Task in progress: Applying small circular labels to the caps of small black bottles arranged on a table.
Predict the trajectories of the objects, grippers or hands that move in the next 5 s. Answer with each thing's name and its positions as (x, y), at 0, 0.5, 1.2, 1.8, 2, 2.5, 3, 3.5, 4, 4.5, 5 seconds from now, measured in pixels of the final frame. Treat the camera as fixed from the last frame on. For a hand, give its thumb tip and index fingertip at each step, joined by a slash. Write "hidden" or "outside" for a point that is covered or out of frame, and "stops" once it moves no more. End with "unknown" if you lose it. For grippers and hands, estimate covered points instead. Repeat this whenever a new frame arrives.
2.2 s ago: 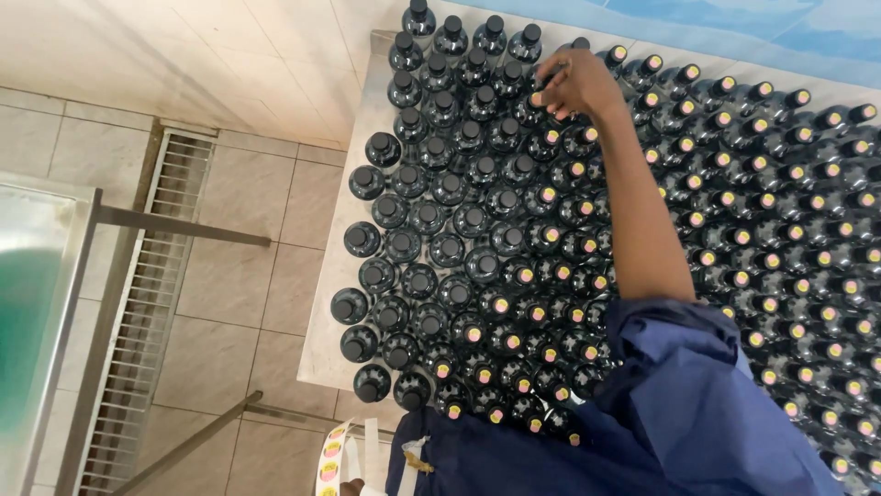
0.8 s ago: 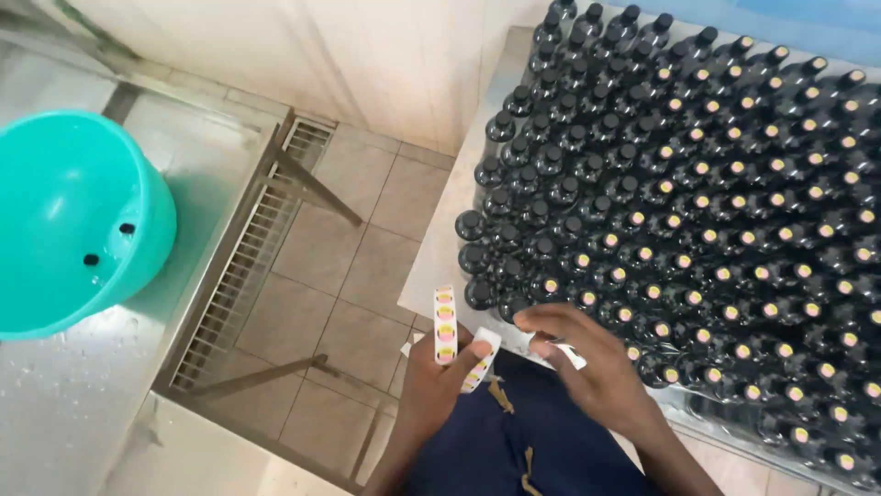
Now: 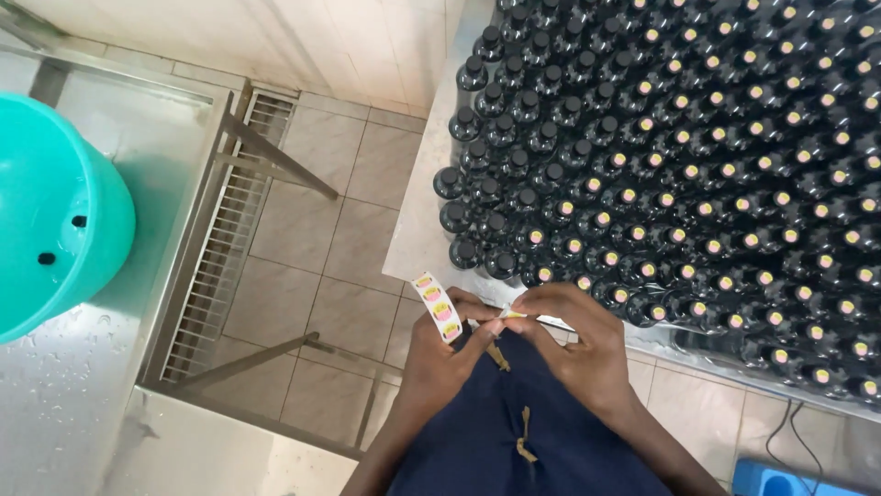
white strip of round pink and yellow labels: (440, 311) (449, 315) (447, 319) (450, 316) (452, 311) (459, 313) (467, 306) (482, 279) (477, 272) (398, 322) (392, 329)
round pink and yellow sticker: hidden hidden hidden hidden hidden hidden hidden hidden (533, 282) (511, 264) (506, 259)
round pink and yellow sticker: hidden hidden hidden hidden hidden hidden hidden (551, 294) (542, 269) (509, 251) (506, 248)
round pink and yellow sticker: hidden hidden hidden hidden hidden hidden (538, 330) (565, 250) (552, 237) (504, 227) (492, 234)
round pink and yellow sticker: hidden hidden hidden hidden hidden hidden (563, 272) (576, 230) (554, 215) (508, 217) (510, 212)
left hand: (498, 322)/(496, 319) (511, 344)/(500, 344) (507, 339)/(502, 336) (516, 342)/(485, 348) (517, 343)/(500, 318) (520, 332)/(505, 344) (530, 338)/(518, 324) (538, 305)/(532, 310) (533, 294)/(517, 311) (450, 316)/(441, 338) (442, 320)/(437, 349)
right hand: (511, 320)/(515, 311) (519, 348)/(523, 320) (531, 340)/(536, 311) (532, 342)/(544, 292) (533, 338)/(554, 287) (540, 332)/(554, 298) (544, 337)/(564, 299) (560, 298)/(578, 250) (548, 282)/(556, 234) (507, 260)/(503, 230) (505, 258)/(495, 236)

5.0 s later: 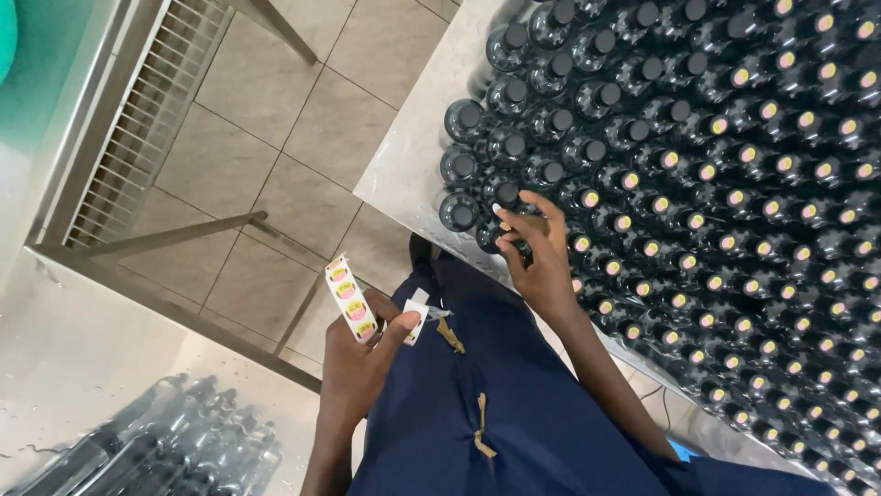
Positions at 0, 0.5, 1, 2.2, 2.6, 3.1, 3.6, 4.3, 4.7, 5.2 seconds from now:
white strip of round pink and yellow labels: (352, 302) (365, 306) (358, 314) (309, 260) (308, 263) (315, 263) (326, 265) (326, 265) (333, 258) (334, 240)
round pink and yellow sticker: (505, 226) (510, 220) (467, 223) (451, 219) stops
round pink and yellow sticker: (496, 208) (504, 201) (469, 190) (470, 183) (511, 197) stops
round pink and yellow sticker: (526, 191) (530, 185) hidden hidden hidden (516, 162) (530, 167) (549, 173) stops
left hand: (414, 309)/(398, 334) (426, 312)/(406, 341) (423, 318)/(408, 344) (377, 280)/(361, 299) (375, 282)/(358, 307) (380, 281)/(361, 306) (389, 285)/(366, 307) (393, 283)/(370, 308) (399, 280)/(376, 299) (405, 266)/(381, 271)
right hand: (501, 239)/(499, 214) (504, 230)/(508, 208) (469, 218)/(472, 193) (464, 208)/(475, 171) (512, 194)/(526, 166) (508, 195)/(519, 166) (516, 183)/(521, 159) (556, 171)/(553, 171) (547, 177)/(562, 144) (559, 160)/(561, 156)

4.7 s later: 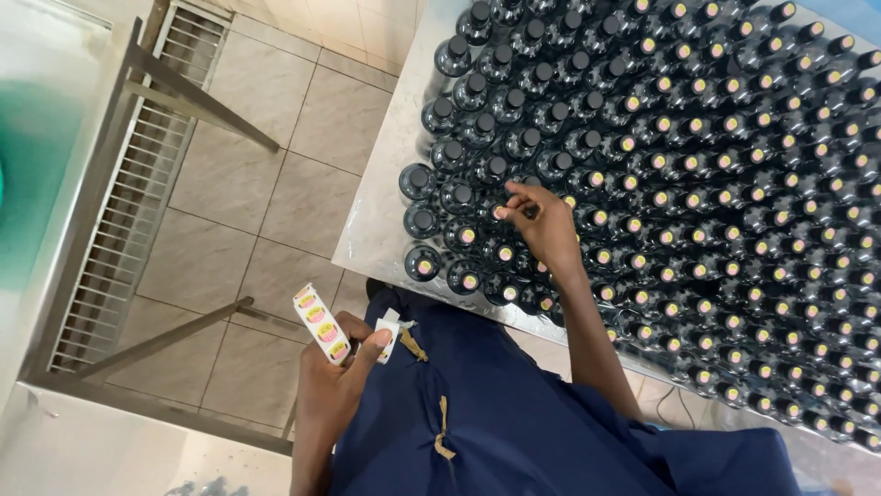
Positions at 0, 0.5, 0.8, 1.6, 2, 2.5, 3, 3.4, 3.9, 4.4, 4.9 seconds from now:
white strip of round pink and yellow labels: (322, 325) (320, 309) (307, 313) (298, 318) (314, 313) (358, 304) (407, 292) (416, 289) stops
round pink and yellow sticker: hidden hidden hidden hidden hidden (438, 332) (505, 286) (503, 273) (515, 271) (529, 269) (543, 266)
left hand: (385, 332)/(368, 354) (387, 319)/(367, 328) (380, 325)/(358, 337) (366, 339)/(372, 325) (386, 343)/(377, 340) (431, 345)/(423, 321) (482, 318)/(466, 321) (485, 315)/(471, 315) (487, 327)/(459, 322) (490, 325)/(483, 321) (492, 330)/(462, 332)
right hand: (499, 214)/(506, 184) (505, 198)/(506, 194) (381, 351)/(380, 311) (375, 342)/(380, 327) (392, 344)/(395, 333) (442, 345)/(455, 316) (494, 316)/(515, 288) (492, 311)/(509, 274) (493, 327)/(529, 262) (499, 323)/(522, 277) (500, 339)/(536, 292)

